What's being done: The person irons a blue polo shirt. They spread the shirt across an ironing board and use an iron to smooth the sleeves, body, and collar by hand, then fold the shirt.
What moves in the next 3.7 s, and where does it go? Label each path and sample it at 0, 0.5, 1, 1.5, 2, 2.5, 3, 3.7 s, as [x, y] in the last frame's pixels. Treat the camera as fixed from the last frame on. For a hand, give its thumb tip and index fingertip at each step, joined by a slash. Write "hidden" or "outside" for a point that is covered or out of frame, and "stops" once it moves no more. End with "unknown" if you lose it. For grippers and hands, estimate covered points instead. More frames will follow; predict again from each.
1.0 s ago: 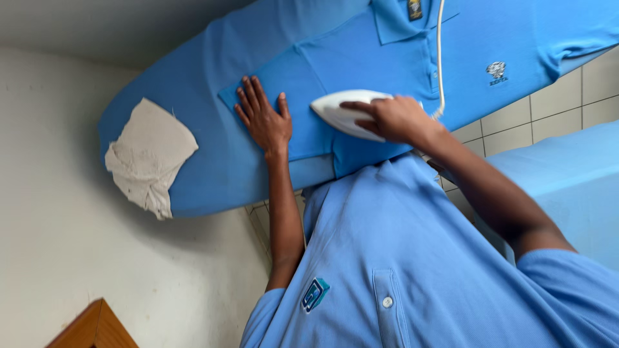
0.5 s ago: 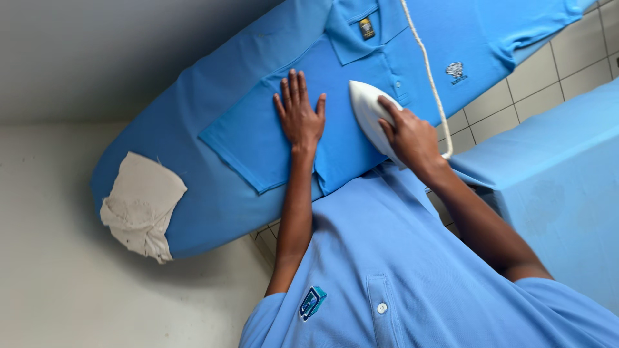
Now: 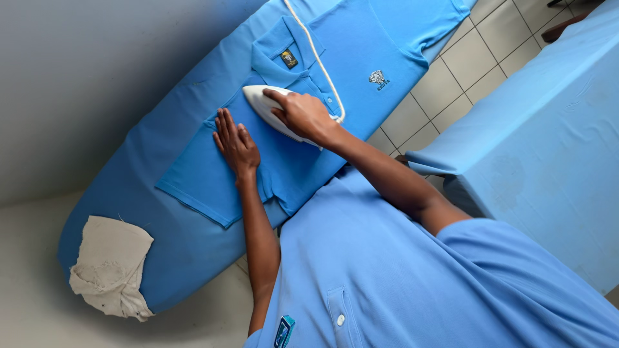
white corded clothes iron: [280, 113] [356, 86] [350, 98] [394, 40] outside outside outside outside
left hand: [242, 124]/[226, 109] [277, 120]/[250, 110] [295, 131]/[270, 119] [300, 138]/[277, 131] [299, 132]/[272, 134] [306, 127]/[279, 126] [284, 129]/[259, 130] [210, 130]/[188, 124]
right hand: [273, 111]/[265, 89] [355, 99]/[337, 81] [362, 107]/[343, 97] [434, 31]/[422, 7] outside outside outside [345, 21]/outside

